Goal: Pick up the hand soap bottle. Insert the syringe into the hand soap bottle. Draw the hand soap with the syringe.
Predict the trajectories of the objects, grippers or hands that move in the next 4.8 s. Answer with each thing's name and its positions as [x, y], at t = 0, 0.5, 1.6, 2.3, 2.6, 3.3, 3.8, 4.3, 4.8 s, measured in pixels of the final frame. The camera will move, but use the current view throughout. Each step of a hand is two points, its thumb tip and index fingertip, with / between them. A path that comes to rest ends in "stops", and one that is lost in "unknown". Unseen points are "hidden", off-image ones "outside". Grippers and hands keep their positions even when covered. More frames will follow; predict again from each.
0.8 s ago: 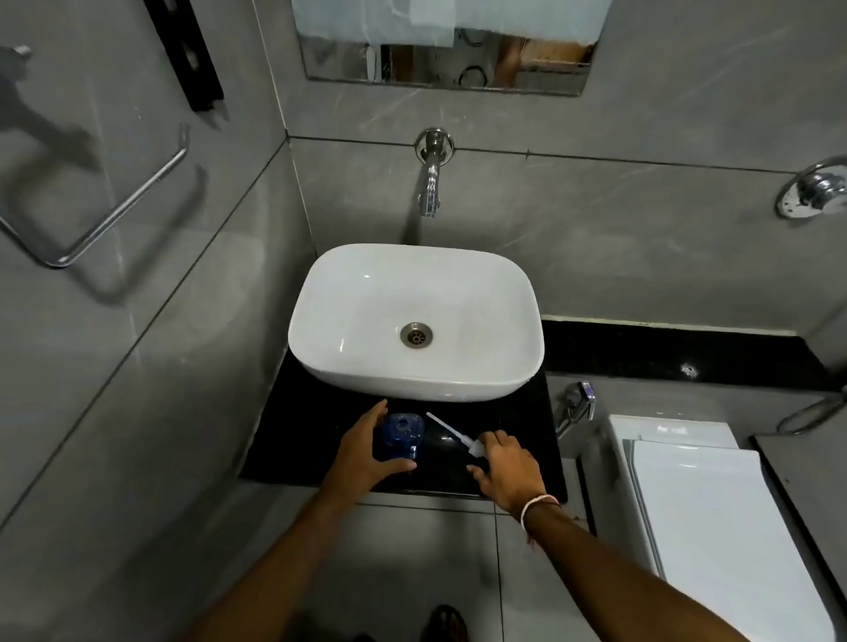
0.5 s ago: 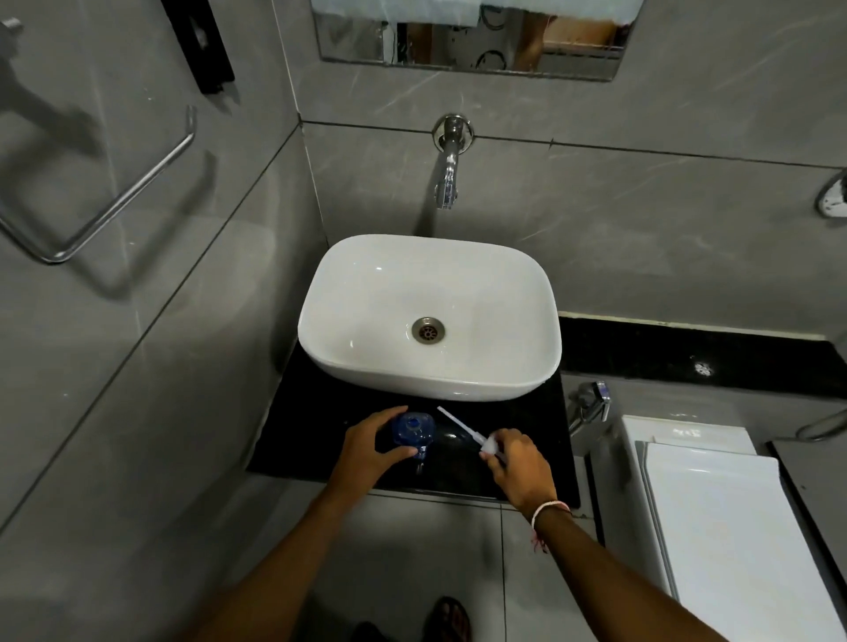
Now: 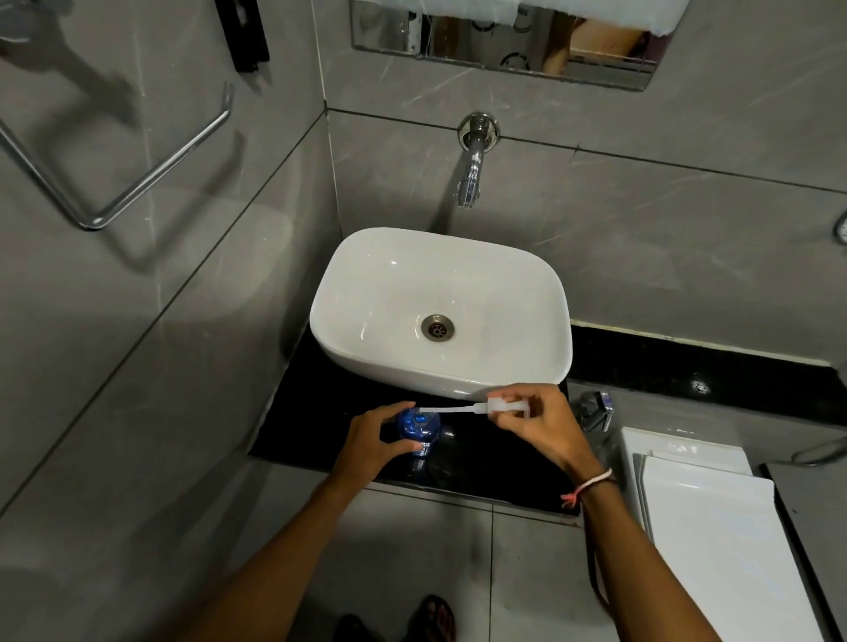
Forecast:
white syringe-like soap pump with tube: [488, 408] [466, 391] [422, 404] [426, 413] stops
right hand: [494, 418]/[488, 401] [468, 403]/[464, 396] [415, 423]/[413, 393] [415, 432]/[412, 369] [425, 432]/[417, 406] [430, 424]/[420, 397] [431, 416]/[423, 401] [429, 416]/[420, 404] [431, 418]/[421, 408]

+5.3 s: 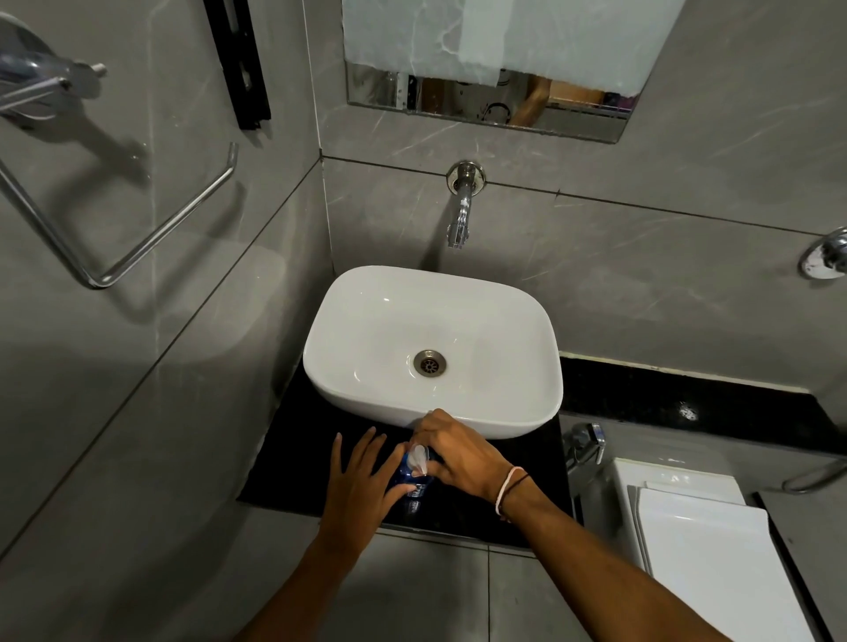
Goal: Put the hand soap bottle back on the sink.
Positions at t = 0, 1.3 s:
blue hand soap bottle: [412, 474] [361, 460]
white syringe-like soap pump with tube: [417, 458] [361, 444]
left hand: [408, 508]/[394, 463] [350, 471]/[344, 437]
right hand: [424, 460]/[415, 448] [369, 481]/[376, 450]

